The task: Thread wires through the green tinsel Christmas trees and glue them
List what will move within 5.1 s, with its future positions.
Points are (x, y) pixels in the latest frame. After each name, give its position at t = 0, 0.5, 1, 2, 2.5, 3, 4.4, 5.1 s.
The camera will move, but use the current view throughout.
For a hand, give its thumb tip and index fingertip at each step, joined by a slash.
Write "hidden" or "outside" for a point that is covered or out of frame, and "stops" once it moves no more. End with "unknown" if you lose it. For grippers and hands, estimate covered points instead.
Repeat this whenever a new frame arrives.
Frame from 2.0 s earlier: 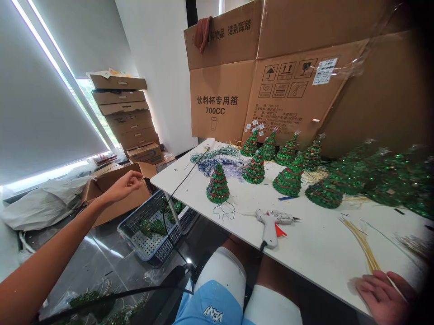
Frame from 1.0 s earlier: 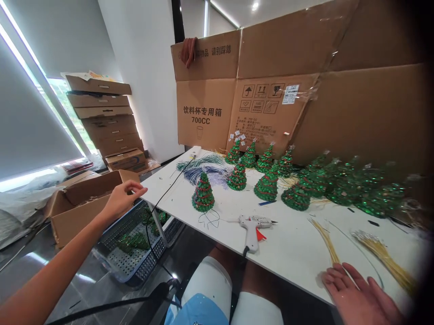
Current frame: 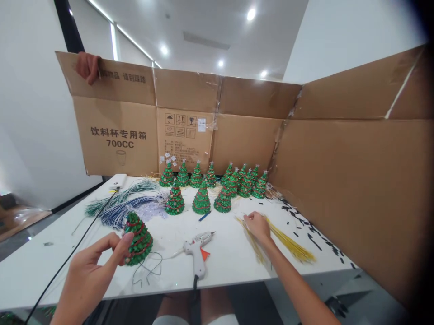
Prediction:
green Christmas tree with red garland: (137, 238) (137, 238) (137, 238) (137, 238) (137, 238) (131, 236) (147, 266) (190, 275)
thin yellow wire: hidden (262, 188) (162, 320) (226, 248) (233, 268) (237, 265) (227, 268) (220, 275)
left hand: (131, 239)/(120, 260) (129, 248)/(118, 270) (177, 282)/(178, 275) (169, 274)/(168, 286) (153, 239)/(147, 243) (143, 231)/(124, 223) (146, 264)/(138, 237) (189, 273)/(185, 243)

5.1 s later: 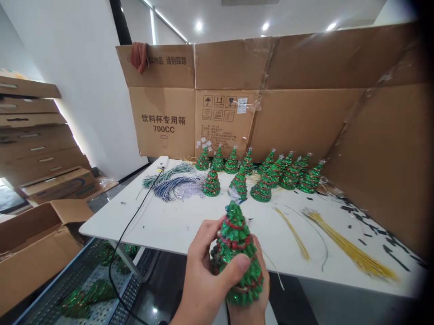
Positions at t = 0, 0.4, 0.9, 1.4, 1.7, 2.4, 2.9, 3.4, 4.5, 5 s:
green Christmas tree with red garland: (238, 253) (228, 258) (222, 247) (224, 266) (221, 257) (221, 256) (220, 254) (221, 253) (231, 261) (224, 257)
thin yellow wire: (270, 261) (270, 256) (270, 249) (258, 242) (275, 253) (271, 246) (266, 246) (270, 251) (278, 254) (296, 275)
left hand: (244, 250)/(235, 223) (216, 244)/(214, 219) (223, 229)/(213, 213) (218, 231)/(216, 220) (214, 221)/(217, 227) (221, 233)/(213, 223) (222, 225)/(217, 222) (219, 242)/(219, 221) (232, 256)/(224, 228) (230, 241)/(216, 224)

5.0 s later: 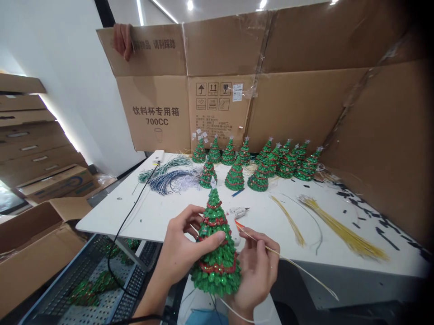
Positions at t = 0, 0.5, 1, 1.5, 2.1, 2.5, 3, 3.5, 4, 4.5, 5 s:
green Christmas tree with red garland: (216, 246) (227, 249) (228, 247) (207, 239) (203, 241) (201, 239) (202, 237) (204, 230) (206, 230) stops
thin yellow wire: (288, 260) (273, 243) (281, 246) (294, 251) (274, 245) (279, 250) (282, 253) (281, 265) (279, 260) (265, 269) (276, 265)
left hand: (223, 230)/(210, 214) (217, 235)/(219, 216) (217, 225)/(223, 210) (200, 212)/(208, 205) (196, 212)/(208, 209) (196, 210)/(204, 205) (194, 208)/(201, 200) (201, 219)/(199, 201) (205, 219)/(202, 200) (206, 219)/(202, 199) (209, 220)/(203, 199)

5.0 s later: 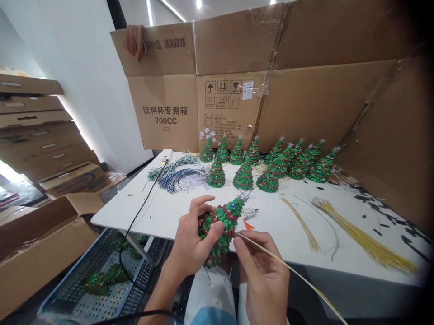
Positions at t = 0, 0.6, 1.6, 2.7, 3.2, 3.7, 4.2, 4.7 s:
thin yellow wire: (293, 271) (281, 277) (292, 265) (293, 269) (287, 271) (286, 271) (285, 272) (282, 267)

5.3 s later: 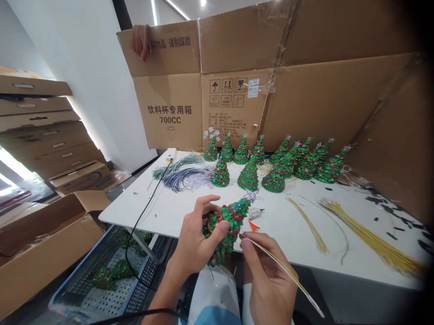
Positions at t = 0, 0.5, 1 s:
thin yellow wire: (285, 269) (286, 256) (277, 259)

